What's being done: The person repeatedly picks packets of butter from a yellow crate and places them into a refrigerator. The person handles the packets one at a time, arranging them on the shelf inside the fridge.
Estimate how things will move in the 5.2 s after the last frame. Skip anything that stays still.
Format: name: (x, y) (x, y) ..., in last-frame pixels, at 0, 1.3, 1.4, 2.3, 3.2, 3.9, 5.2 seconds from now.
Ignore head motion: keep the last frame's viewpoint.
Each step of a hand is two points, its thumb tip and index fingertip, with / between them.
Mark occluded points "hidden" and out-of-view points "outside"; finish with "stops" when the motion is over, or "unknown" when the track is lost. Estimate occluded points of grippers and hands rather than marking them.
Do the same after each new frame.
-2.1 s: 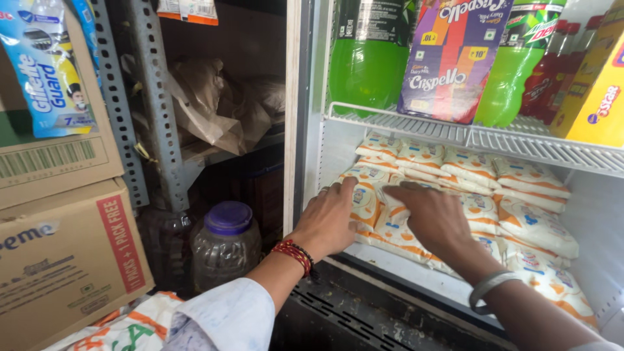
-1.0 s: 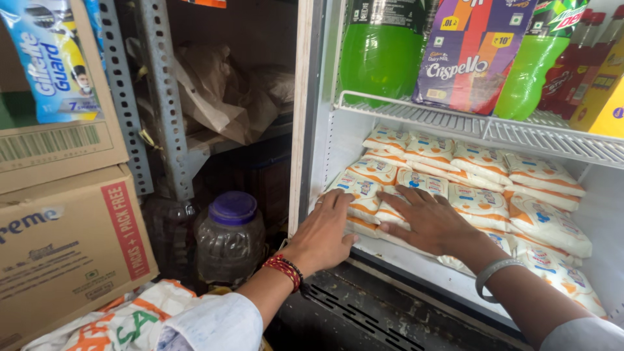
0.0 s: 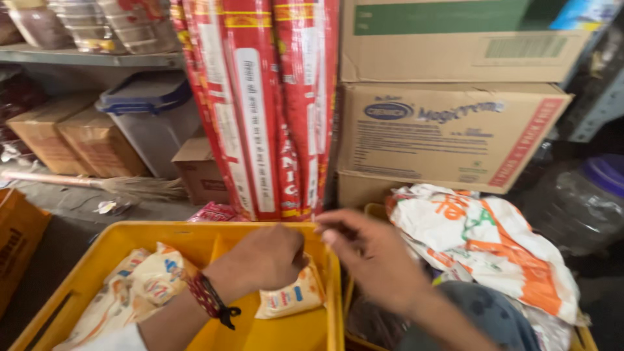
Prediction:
white and orange dairy packet: (292, 292) (286, 246) (290, 245) (406, 189) outside outside outside
left hand: (303, 263)/(291, 257) (279, 222)/(279, 214) (280, 218)/(280, 208) (383, 166)/(395, 164) outside outside outside
right hand: (323, 237)/(316, 222) (292, 230)/(283, 231) (290, 231)/(282, 226) (399, 214)/(416, 168) outside outside unknown

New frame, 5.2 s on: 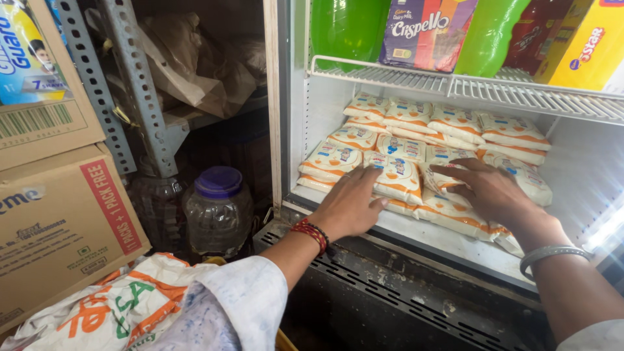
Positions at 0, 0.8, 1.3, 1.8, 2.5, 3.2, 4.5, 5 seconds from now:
left hand: (383, 200)/(376, 169) (308, 203)/(308, 163) unknown
right hand: (442, 191)/(428, 168) (321, 191)/(327, 175) outside unknown

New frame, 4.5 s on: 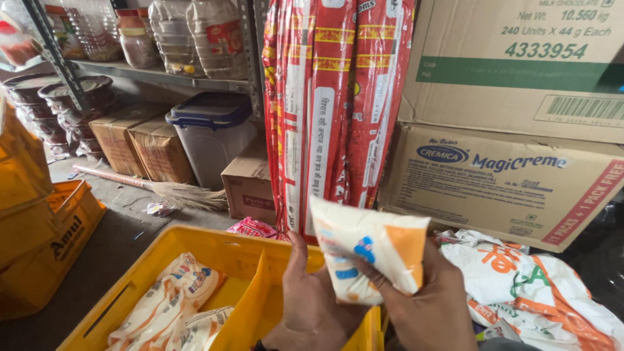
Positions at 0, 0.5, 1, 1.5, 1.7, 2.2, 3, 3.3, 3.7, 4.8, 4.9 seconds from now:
white and orange dairy packet: (369, 252) (497, 275) outside hidden hidden hidden hidden hidden hidden hidden hidden
white and orange dairy packet: (187, 285) (187, 285) (187, 285) (187, 285) (187, 285) (187, 285) (187, 285) (187, 285) (202, 293) (265, 262) (308, 269)
left hand: (288, 234)/(365, 226) (436, 224)/(471, 248) outside unknown
right hand: (362, 262)/(375, 232) (495, 269)/(488, 250) outside unknown

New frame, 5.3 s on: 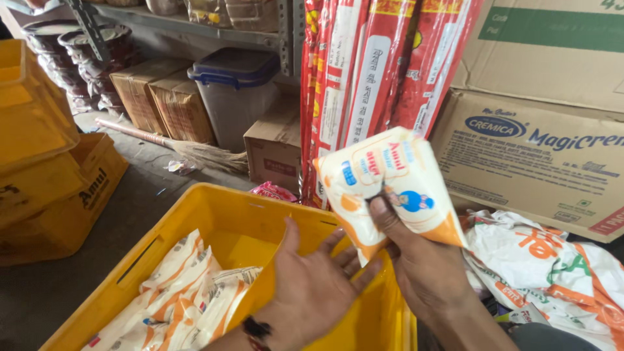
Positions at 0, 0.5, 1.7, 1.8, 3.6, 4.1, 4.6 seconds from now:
white and orange dairy packet: (390, 193) (375, 192) (478, 256) (576, 271) hidden outside outside
left hand: (284, 216)/(346, 227) (298, 221)/(370, 213) (398, 201)/(409, 215) (481, 210)/(481, 235) outside unknown
right hand: (377, 207)/(378, 182) (370, 217)/(366, 202) (442, 259)/(427, 220) (520, 274)/(495, 237) unknown

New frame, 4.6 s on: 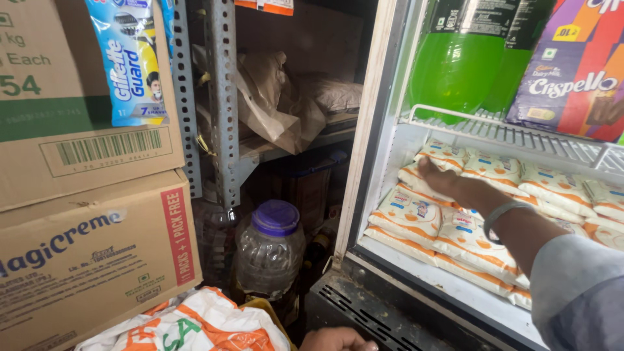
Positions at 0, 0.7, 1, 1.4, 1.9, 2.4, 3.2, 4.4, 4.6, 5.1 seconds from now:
white and orange dairy packet: (421, 179) hidden hidden hidden hidden hidden hidden (452, 175) stops
white and orange dairy packet: hidden hidden hidden hidden hidden hidden hidden (414, 210) (475, 199) (489, 189)
left hand: (368, 342)/outside (275, 260)/(273, 247) outside unknown
right hand: (415, 157)/(422, 156) (288, 242)/(286, 226) outside unknown

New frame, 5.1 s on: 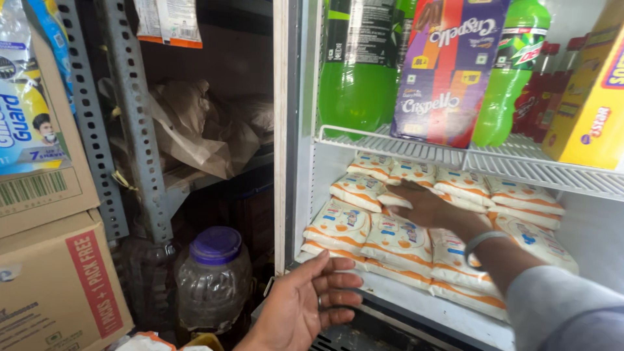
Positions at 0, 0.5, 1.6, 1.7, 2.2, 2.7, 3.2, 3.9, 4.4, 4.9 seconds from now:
left hand: (319, 253)/(349, 266) (300, 279)/(323, 296) (397, 209)/(393, 191) (404, 200)/(399, 189) (401, 188)/(400, 185) (407, 192)/(409, 182) (389, 196)/(396, 175) outside unknown
right hand: (392, 203)/(383, 181) (387, 193)/(382, 185) (397, 202)/(404, 178) (401, 203)/(406, 180) (398, 187)/(405, 177) (402, 201)/(406, 184) (391, 187)/(402, 171) outside unknown

